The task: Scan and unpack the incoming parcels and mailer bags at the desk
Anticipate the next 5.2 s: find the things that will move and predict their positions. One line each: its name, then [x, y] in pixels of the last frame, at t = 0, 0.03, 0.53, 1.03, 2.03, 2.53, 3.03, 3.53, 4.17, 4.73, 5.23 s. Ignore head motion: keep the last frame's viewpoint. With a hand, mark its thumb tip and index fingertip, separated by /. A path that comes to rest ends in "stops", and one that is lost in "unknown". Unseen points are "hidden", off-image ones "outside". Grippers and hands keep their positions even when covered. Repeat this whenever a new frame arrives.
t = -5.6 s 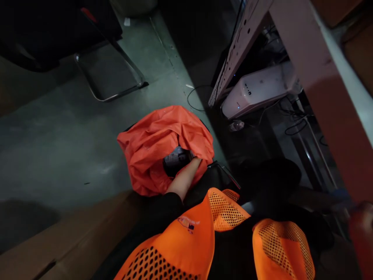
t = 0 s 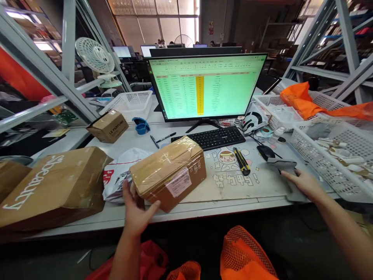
taped cardboard parcel with white label: [170, 173] [169, 174] [165, 174] [172, 176] [190, 179] [194, 168] [180, 171] [182, 188] [178, 185] [176, 186] [175, 187]
yellow and black utility knife: [241, 161] [241, 161] [241, 161] [240, 155] [248, 191] [240, 183] [261, 160] [247, 186] [236, 206] [230, 221] [229, 217]
grey handheld barcode scanner: [287, 173] [289, 171] [299, 172] stops
left hand: [161, 200]/[126, 180] [158, 198]/[126, 178] [141, 183]/[127, 162] unknown
right hand: [283, 172]/[286, 175] [285, 170]/[289, 175] [227, 145]/[226, 139] [237, 161]/[241, 157] [232, 192]/[225, 180] [230, 186]/[221, 167] [253, 162]/[248, 154] [238, 194]/[226, 176] [229, 216]/[216, 190] [227, 226]/[213, 197] [228, 220]/[213, 195]

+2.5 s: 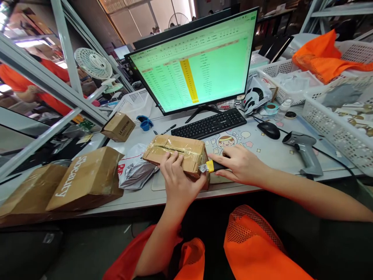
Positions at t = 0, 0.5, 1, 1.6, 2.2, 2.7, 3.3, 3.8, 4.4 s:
taped cardboard parcel with white label: [177, 156] [167, 160] [167, 175] [161, 172] [159, 173] [159, 174] [158, 175] [186, 167] [186, 168]
yellow and black utility knife: [214, 166] [249, 141] [218, 168] [196, 187] [188, 201] [187, 197] [217, 134] [166, 188] [285, 137]
left hand: [202, 170]/[186, 157] [149, 181]/[140, 171] [140, 176]/[148, 166] [187, 190]/[174, 186] [189, 192]/[173, 186] [187, 192]/[173, 186] [185, 198]/[171, 192] [183, 180]/[168, 174] [181, 186]/[176, 183]
right hand: [214, 170]/[208, 152] [247, 144]/[244, 136] [221, 176]/[212, 161] [205, 196]/[197, 174] [202, 204]/[194, 180] [203, 200]/[194, 179] [223, 143]/[223, 131] [199, 176]/[195, 162] [277, 135]/[284, 134]

